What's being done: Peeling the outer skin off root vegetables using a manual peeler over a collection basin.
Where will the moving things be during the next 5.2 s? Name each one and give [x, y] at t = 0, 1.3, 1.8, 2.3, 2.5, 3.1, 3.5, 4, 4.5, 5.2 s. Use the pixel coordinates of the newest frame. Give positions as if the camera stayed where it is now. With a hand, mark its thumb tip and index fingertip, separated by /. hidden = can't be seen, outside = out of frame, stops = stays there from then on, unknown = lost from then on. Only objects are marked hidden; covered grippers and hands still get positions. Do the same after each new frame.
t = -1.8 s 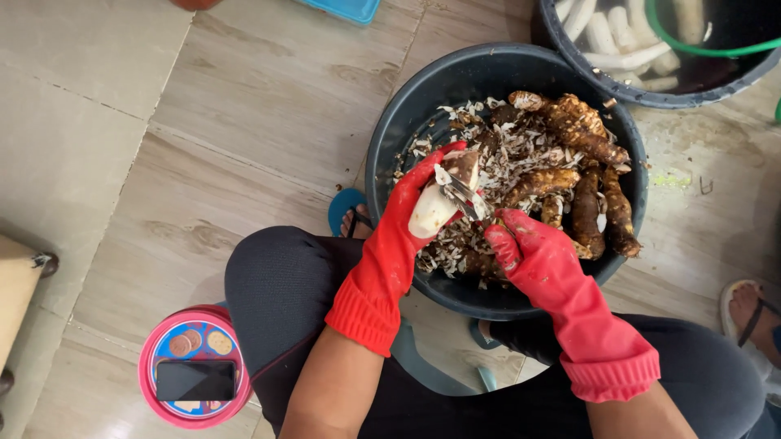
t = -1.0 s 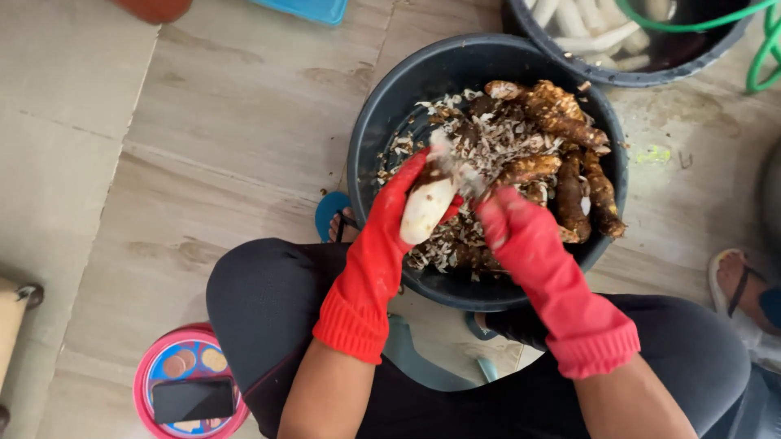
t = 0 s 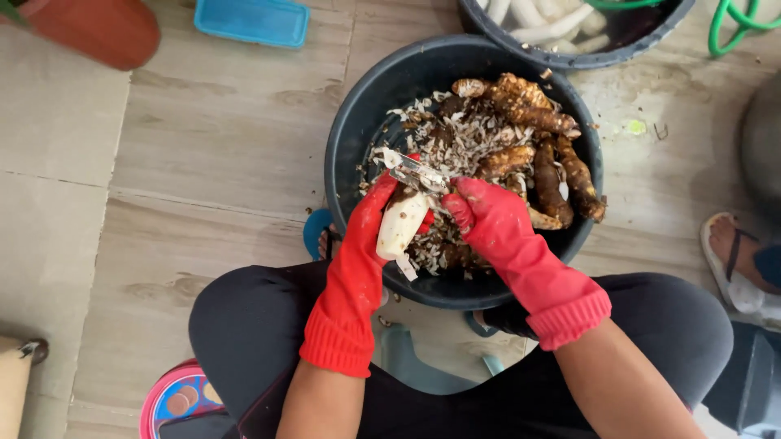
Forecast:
partly peeled white root: [405, 217] [410, 206] [407, 212] [394, 195] [403, 203] [418, 215] [398, 201] [401, 197] [408, 197] [393, 195]
metal vegetable peeler: [419, 174] [400, 198] [441, 150] [423, 227] [429, 196] [446, 155] [424, 197] [431, 172] [419, 173] [408, 212]
left hand: [393, 172]/[417, 169] [378, 169]/[407, 158] [398, 169]/[411, 156] [364, 156]/[378, 137] [376, 157]/[393, 141] [397, 165]/[420, 162] [368, 155]/[404, 156] [376, 157]/[407, 162] [388, 160]/[405, 163] [365, 166]/[384, 160]
right hand: [448, 202]/[452, 186] [440, 214]/[444, 220] [453, 192]/[464, 185] [452, 244]/[460, 227] [453, 230]/[463, 222] [457, 195]/[467, 202] [447, 226]/[455, 224] [452, 193]/[458, 198] [436, 201]/[442, 210] [438, 234]/[442, 221]

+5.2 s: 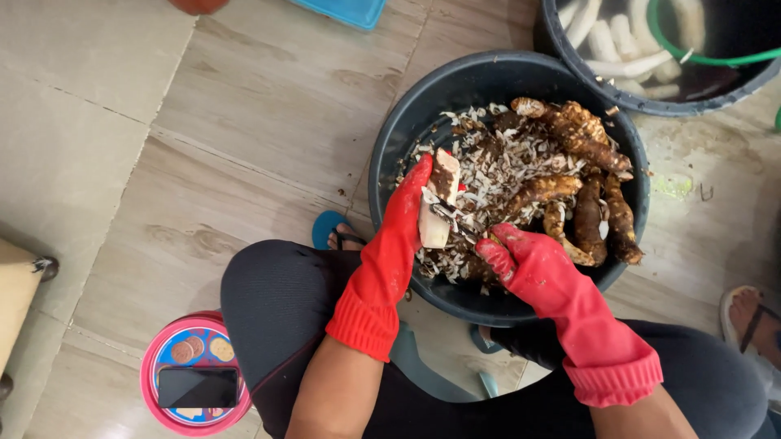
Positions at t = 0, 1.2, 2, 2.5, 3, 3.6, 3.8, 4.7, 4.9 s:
partly peeled white root: [438, 199] [434, 191] [439, 201] [448, 208] [440, 194] [445, 208] [464, 220] [451, 203] [478, 226]
metal vegetable peeler: [454, 219] [458, 219] [471, 214] [471, 197] [469, 198] [467, 187] [499, 171] [463, 202] [503, 174]
left hand: [418, 164]/[436, 162] [418, 157]/[445, 153] [424, 159]/[447, 160] [436, 167]/[457, 170] [420, 152]/[445, 156] [442, 170]/[462, 183] [461, 178]/[478, 179] [423, 167]/[447, 157] [467, 182]/[476, 176]
right hand: [481, 247]/[485, 235] [483, 239]/[489, 261] [491, 241]/[493, 233] [489, 223]/[503, 218] [493, 230]/[497, 226] [481, 221]/[496, 211] [508, 204]/[521, 205] [486, 228]/[499, 224] [516, 200]/[520, 204]

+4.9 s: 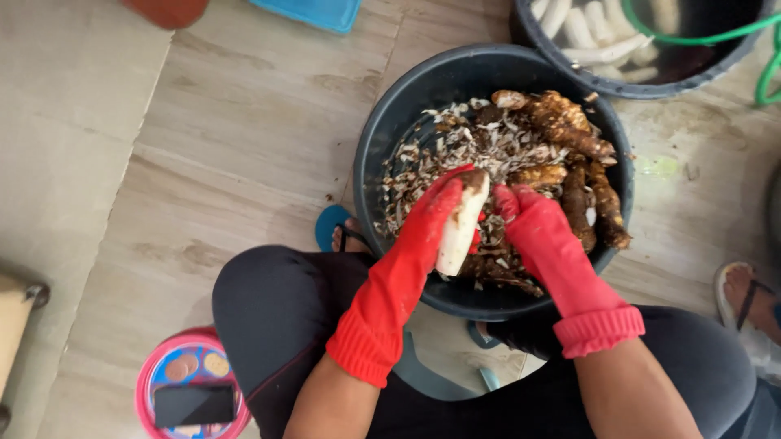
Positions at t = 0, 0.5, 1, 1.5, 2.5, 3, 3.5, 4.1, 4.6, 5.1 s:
partly peeled white root: [461, 223] [434, 199] [447, 207] [437, 189] [433, 194] [445, 186] [429, 187] [434, 175] [439, 180] [444, 208]
metal vegetable peeler: [486, 169] [450, 197] [488, 168] [450, 200] [452, 182] [442, 194] [446, 185] [435, 201] [470, 174] [471, 172]
left hand: [447, 180]/[457, 173] [414, 173]/[424, 157] [452, 174]/[451, 150] [453, 218]/[437, 145] [464, 211]/[439, 168] [461, 220]/[448, 186] [448, 210]/[419, 170] [452, 194]/[411, 162] [466, 207]/[433, 160] [464, 192]/[446, 148]
right hand: [499, 195]/[505, 199] [473, 227]/[486, 218] [499, 194]/[496, 215] [477, 230]/[490, 221] [477, 213]/[486, 213] [470, 226]/[487, 222] [469, 217]/[481, 218] [463, 232]/[481, 218] [480, 207]/[483, 217] [489, 205]/[486, 220]

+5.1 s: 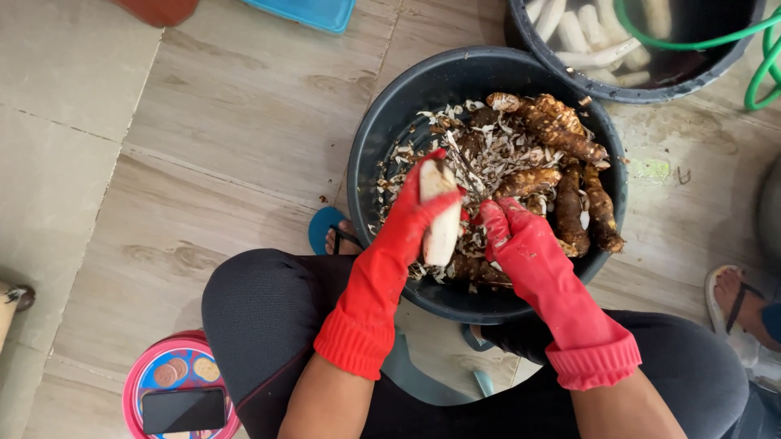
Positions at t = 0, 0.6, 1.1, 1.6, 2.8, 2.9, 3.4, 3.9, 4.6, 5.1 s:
partly peeled white root: [441, 211] [431, 204] [432, 194] [440, 204] [437, 206] [437, 206] [444, 208] [431, 181] [444, 196] [461, 203]
metal vegetable peeler: [467, 174] [441, 198] [442, 206] [445, 189] [452, 200] [451, 200] [482, 161] [446, 209] [462, 178] [489, 160]
left hand: [461, 195]/[442, 150] [412, 169]/[430, 169] [453, 218]/[425, 147] [458, 221]/[433, 163] [458, 218]/[439, 164] [457, 218]/[440, 164] [467, 227]/[447, 168] [454, 217]/[428, 160] [458, 226]/[437, 167] [475, 238]/[459, 173]
right hand: [486, 208]/[483, 223] [468, 231]/[480, 219] [471, 238]/[487, 223] [464, 221]/[481, 216] [473, 233]/[489, 228] [474, 229]/[490, 228] [497, 194]/[494, 217] [473, 238]/[490, 232] [480, 211]/[490, 223] [484, 200]/[501, 207]

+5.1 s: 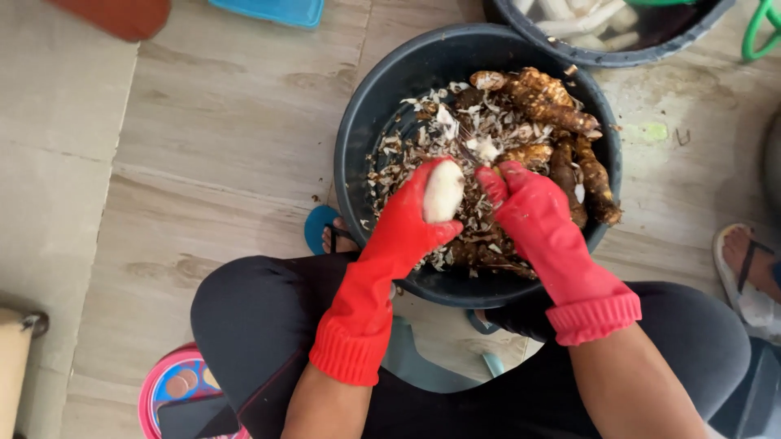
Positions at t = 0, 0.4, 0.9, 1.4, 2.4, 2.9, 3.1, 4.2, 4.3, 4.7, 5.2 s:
partly peeled white root: [443, 193] [443, 196] [435, 191] [432, 195] [405, 193] [428, 208] [419, 207] [413, 201] [422, 209] [412, 197] [407, 186]
metal vegetable peeler: [471, 144] [472, 138] [445, 164] [463, 146] [430, 211] [454, 158] [469, 157] [443, 199] [469, 157] [454, 199] [457, 201]
left hand: [460, 227]/[440, 161] [470, 236]/[453, 168] [442, 219]/[434, 167] [457, 231]/[446, 167] [380, 158]/[414, 168] [405, 163]/[438, 183] [395, 161]/[443, 175] [399, 157]/[435, 190] [406, 157]/[445, 191] [394, 153]/[428, 172] [406, 151]/[396, 130]
right hand: [469, 186]/[488, 192] [482, 176]/[487, 185] [466, 196]/[472, 197] [472, 183]/[475, 195] [456, 238]/[465, 226] [470, 205]/[481, 206] [473, 194]/[483, 188] [474, 220]/[484, 214] [483, 202]/[495, 203] [479, 222]/[488, 227] [489, 228]/[497, 216]

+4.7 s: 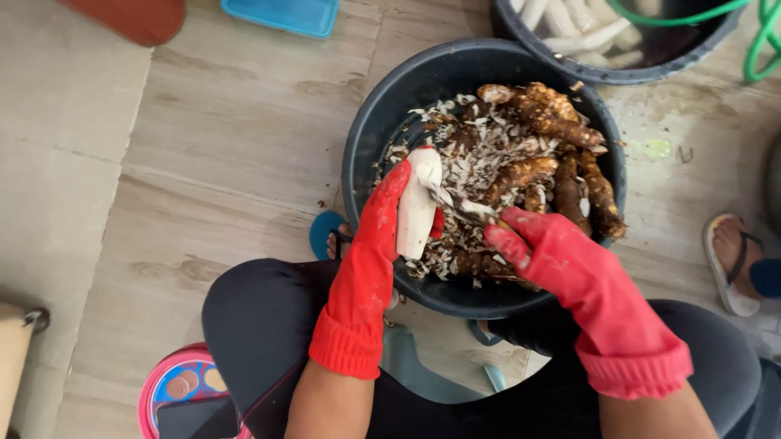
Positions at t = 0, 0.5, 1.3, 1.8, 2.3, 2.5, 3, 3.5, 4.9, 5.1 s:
partly peeled white root: [419, 202] [413, 192] [420, 199] [437, 214] [441, 210] [441, 210] [443, 211] [423, 203] [423, 206] [426, 213]
metal vegetable peeler: [459, 206] [462, 208] [483, 174] [476, 154] [441, 192] [479, 151] [466, 161] [427, 198] [446, 183] [424, 207]
left hand: [402, 160]/[434, 179] [414, 158]/[403, 137] [398, 166]/[430, 168] [432, 179]/[452, 175] [460, 243]/[443, 157] [463, 244]/[452, 159] [462, 217]/[452, 166] [416, 185]/[417, 174] [403, 160]/[421, 145] [406, 175]/[419, 157]
right hand: [484, 229]/[492, 234] [493, 236]/[501, 224] [493, 206]/[491, 223] [491, 196]/[503, 191] [466, 219]/[475, 209] [493, 196]/[503, 193] [489, 197]/[493, 202] [463, 221]/[462, 231] [466, 226]/[470, 221] [456, 237]/[464, 236]

